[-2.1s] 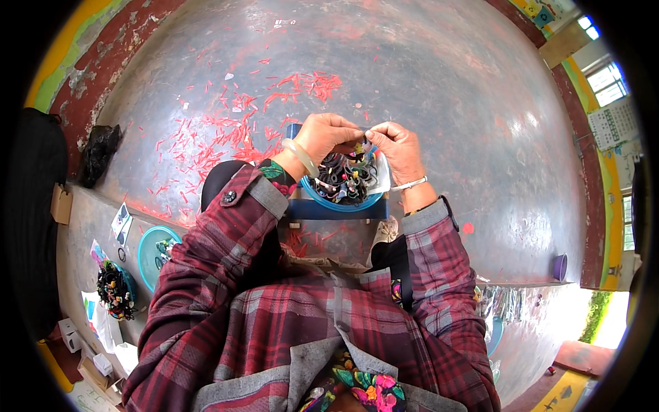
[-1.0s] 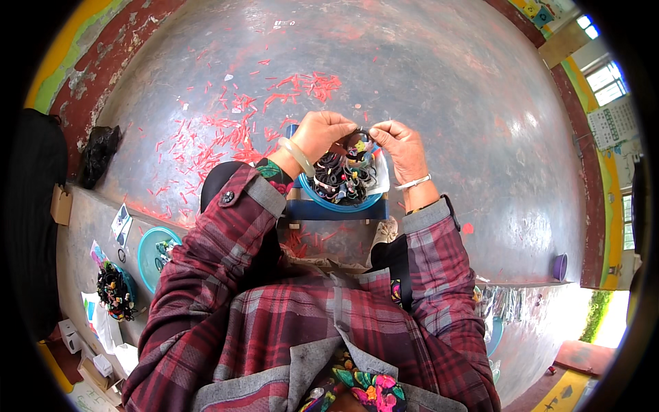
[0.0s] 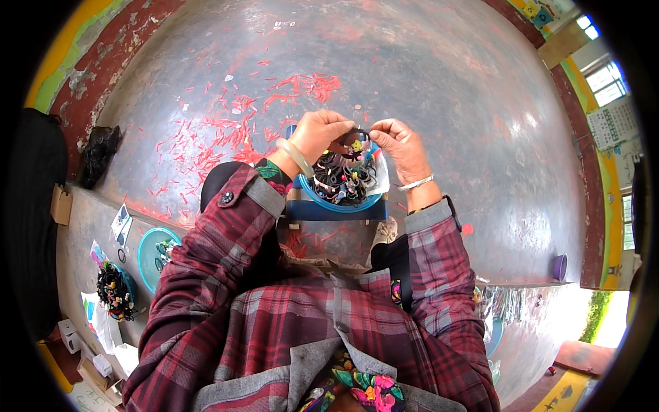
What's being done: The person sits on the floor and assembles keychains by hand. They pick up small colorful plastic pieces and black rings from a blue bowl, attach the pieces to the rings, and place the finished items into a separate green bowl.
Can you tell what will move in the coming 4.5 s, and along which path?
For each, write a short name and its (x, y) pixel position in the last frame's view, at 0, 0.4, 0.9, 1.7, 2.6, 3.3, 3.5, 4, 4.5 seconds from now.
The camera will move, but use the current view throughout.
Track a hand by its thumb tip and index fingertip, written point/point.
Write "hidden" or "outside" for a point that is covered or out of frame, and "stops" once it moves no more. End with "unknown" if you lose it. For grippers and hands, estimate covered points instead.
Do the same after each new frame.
black hair tie with yellow charm in clear bag: (355, 143) (355, 143) (358, 142) (145, 190) hidden hidden hidden hidden hidden
left hand: (350, 122)/(353, 128) (351, 122)/(356, 128) (349, 121)/(353, 126) (126, 191)/(132, 185) (139, 246)/(142, 246) (329, 197)/(329, 192) stops
right hand: (372, 133)/(372, 134) (372, 134)/(369, 136) (376, 132)/(372, 133) (389, 129)/(382, 134) (395, 129)/(388, 134) (408, 155)/(404, 158) (402, 162)/(400, 165) (389, 173)/(396, 175) (382, 175)/(390, 174)

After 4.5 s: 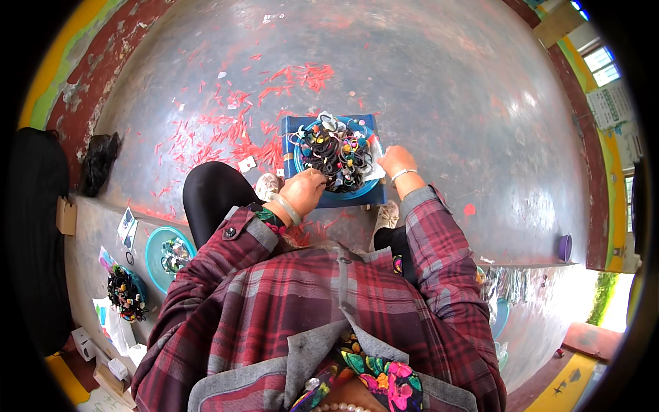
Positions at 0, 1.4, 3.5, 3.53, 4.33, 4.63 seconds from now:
small clear plastic bag with red strip: hidden (365, 151) (338, 155) stops
left hand: (323, 186)/(322, 181) (333, 170)/(335, 165) (328, 160)/(332, 167) (328, 159)/(332, 165) stops
right hand: (379, 160)/(387, 158) (373, 143)/(377, 149) (340, 173)/(338, 171) stops

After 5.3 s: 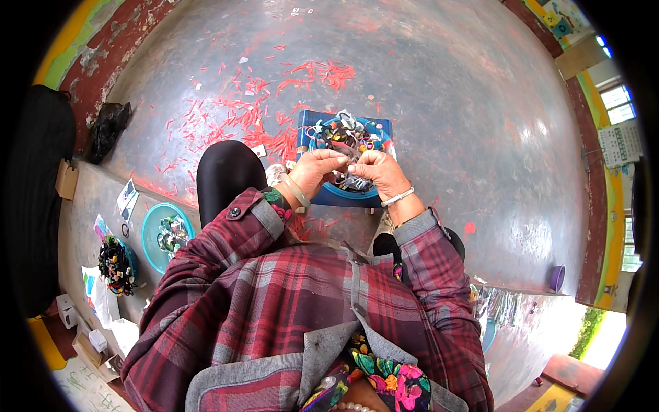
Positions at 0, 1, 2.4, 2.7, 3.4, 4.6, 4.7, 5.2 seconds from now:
small clear plastic bag with red strip: (346, 153) (351, 149) (353, 156) (359, 153) (358, 155) (354, 155) (355, 155) (345, 164)
left hand: (342, 159)/(347, 158) (344, 160)/(335, 162) (344, 161)/(353, 156) (344, 161)/(353, 157) (339, 153)/(351, 154) (336, 148)/(352, 148) (338, 150)/(351, 149) (343, 161)/(348, 157)
right hand: (352, 170)/(357, 168) (372, 149)/(375, 142) (371, 150)/(367, 150) (374, 147)/(368, 150) (371, 150)/(366, 153) (365, 159)/(358, 155) (364, 160)/(359, 153) (347, 183)/(346, 181)

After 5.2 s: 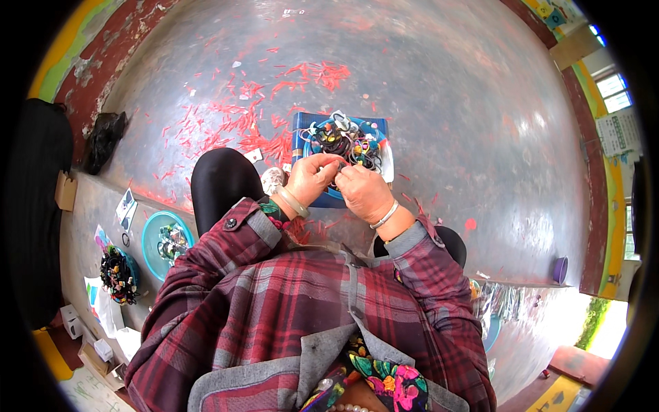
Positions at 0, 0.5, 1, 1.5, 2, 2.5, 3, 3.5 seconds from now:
small clear plastic bag with red strip: (341, 166) (336, 152) (334, 153) (334, 154) (338, 157) (340, 169) (340, 171) (347, 171)
black hair tie with teal ornament: hidden hidden (371, 138) (374, 136) (370, 141) (345, 160) (344, 167) (352, 168)
left hand: (338, 163)/(343, 159) (328, 148)/(333, 150) (325, 149)/(329, 151) (325, 149)/(328, 151) (330, 153)/(332, 154) (337, 163)/(336, 162) (337, 164)/(342, 162) (337, 165)/(343, 166)
right hand: (344, 185)/(342, 183) (380, 143)/(380, 137) (370, 147)/(376, 141) (383, 134)/(384, 128) (374, 141)/(371, 133) (351, 164)/(348, 156) (350, 171)/(346, 162) (359, 168)/(352, 155)

